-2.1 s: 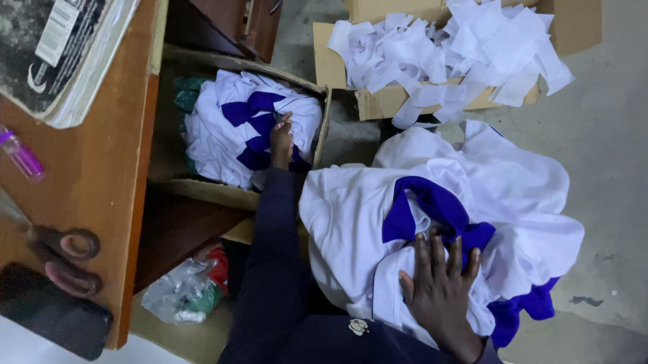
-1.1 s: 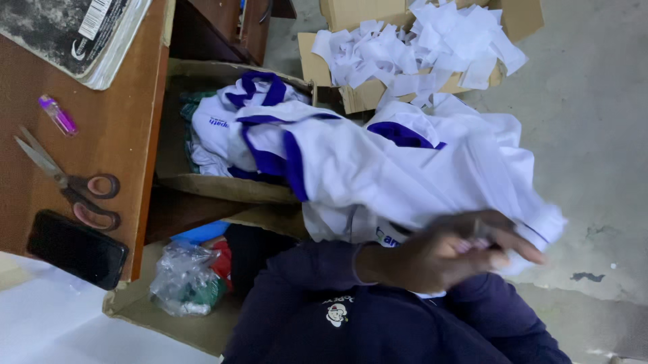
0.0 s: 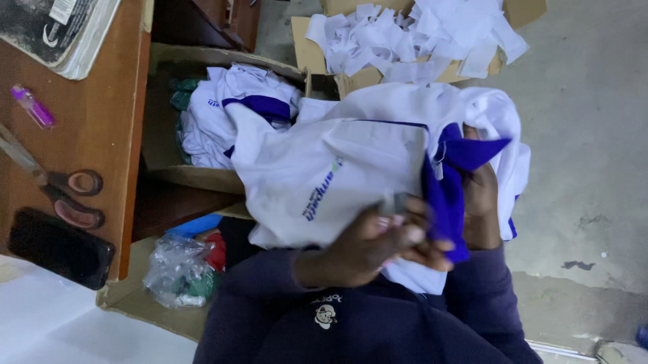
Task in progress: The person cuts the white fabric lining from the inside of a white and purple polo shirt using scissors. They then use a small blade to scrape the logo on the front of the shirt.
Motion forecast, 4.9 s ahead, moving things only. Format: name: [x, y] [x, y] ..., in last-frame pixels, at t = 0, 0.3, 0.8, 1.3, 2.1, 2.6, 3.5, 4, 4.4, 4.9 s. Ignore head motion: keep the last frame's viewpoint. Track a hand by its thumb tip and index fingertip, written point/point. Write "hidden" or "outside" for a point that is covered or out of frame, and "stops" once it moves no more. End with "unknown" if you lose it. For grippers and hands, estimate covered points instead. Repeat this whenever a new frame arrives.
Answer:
white polo shirt with purple collar: [364, 172] [374, 168] [375, 173] [395, 177] stops
pink thread snips: [395, 216] hidden hidden hidden [393, 215] [394, 208] [394, 204] [398, 200] stops
left hand: [416, 239]/[424, 219] [409, 259]/[420, 245] [342, 250]/[343, 248] [453, 271]/[459, 262] [393, 222]/[403, 206] [396, 220]/[405, 204] [394, 215]/[402, 204] [399, 213]/[409, 198] [397, 211]/[404, 193] [400, 207]/[403, 193]
right hand: [478, 151]/[465, 130] [494, 202]/[487, 189] [388, 241]/[392, 222] [453, 223]/[443, 201] [444, 211]/[436, 182] [443, 209]/[431, 185] [446, 209]/[437, 190] [439, 209]/[430, 181] stops

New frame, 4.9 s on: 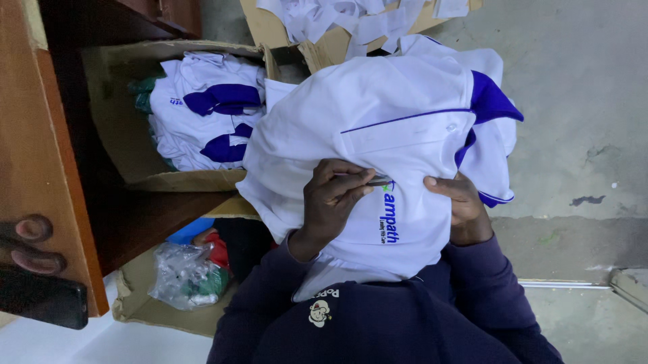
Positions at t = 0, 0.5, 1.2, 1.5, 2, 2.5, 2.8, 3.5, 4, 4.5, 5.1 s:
pink thread snips: [371, 182] [373, 181] [377, 175] [366, 220] [391, 229] [363, 210] [367, 218] [370, 218] [370, 214] [370, 213] [369, 222]
left hand: [372, 190]/[373, 175] [378, 192]/[380, 177] [374, 187]/[379, 170] [371, 231]/[374, 209] [397, 242]/[407, 233] [370, 225]/[375, 204] [372, 229]/[376, 209] [374, 226]/[378, 208] [373, 221]/[380, 210] [373, 219]/[380, 207] [373, 234]/[378, 215]
right hand: [424, 183]/[410, 153] [423, 181]/[408, 153] [402, 223]/[406, 205] [417, 204]/[415, 167] [397, 223]/[394, 182] [395, 183]/[397, 165] [401, 185]/[403, 161] [401, 184]/[403, 163] stops

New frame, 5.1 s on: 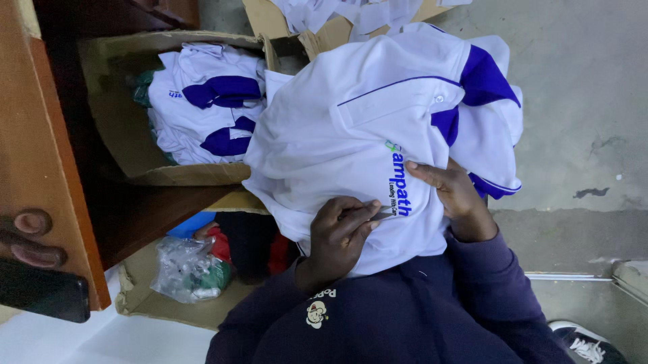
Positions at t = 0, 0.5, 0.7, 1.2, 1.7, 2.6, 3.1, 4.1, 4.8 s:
pink thread snips: [373, 213] [376, 214] [378, 212] [377, 208] [379, 211] [379, 211] [380, 211] [383, 204] [378, 208]
left hand: [377, 225]/[382, 206] [378, 222]/[384, 208] [379, 218]/[385, 208] [378, 212]/[384, 205] [383, 220]/[388, 204] [383, 220]/[390, 202] [384, 219]/[390, 201] [380, 212]/[390, 201] [380, 215]/[382, 202]
right hand: [407, 171]/[405, 153] [407, 170]/[405, 154] [407, 170]/[405, 154] [407, 168]/[404, 153] [407, 170]/[404, 158] [406, 165]/[402, 155] [412, 171]/[409, 159] [420, 179]/[421, 158] [426, 187]/[428, 160]

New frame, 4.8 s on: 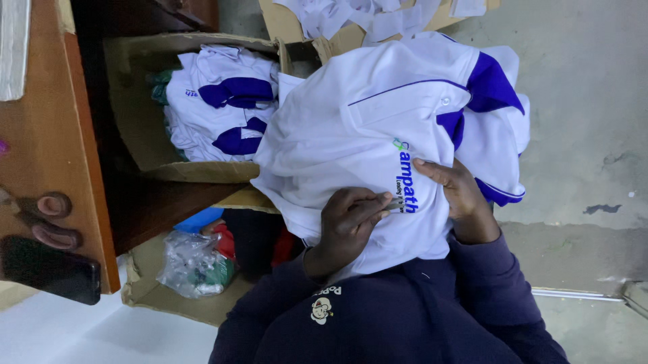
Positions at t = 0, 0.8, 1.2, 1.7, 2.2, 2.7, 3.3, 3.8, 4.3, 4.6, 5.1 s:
white polo shirt with purple collar: [380, 152] [383, 152] [376, 163] [357, 174] [345, 168] [358, 169] [342, 164] [338, 180] [343, 161] [349, 164] [359, 163]
pink thread snips: [387, 205] [376, 196] [145, 200] [45, 183] stops
left hand: [388, 214]/[391, 200] [379, 206]/[381, 191] [157, 202]/[143, 188] [117, 173]/[87, 155] [337, 221]/[337, 194] [366, 245]/[371, 215] [316, 195]/[313, 151] [365, 266]/[372, 189] [332, 191]/[331, 152] [297, 151]/[304, 134] [358, 234]/[377, 216]
right hand: [434, 189]/[438, 163] [445, 203]/[447, 172] [431, 203]/[433, 135] [404, 235]/[449, 170] [385, 226]/[365, 220] [365, 170]/[363, 175] [373, 195]/[378, 178] [359, 195]/[375, 214] [361, 197]/[360, 193] [373, 207]/[374, 209] [521, 85]/[517, 109]

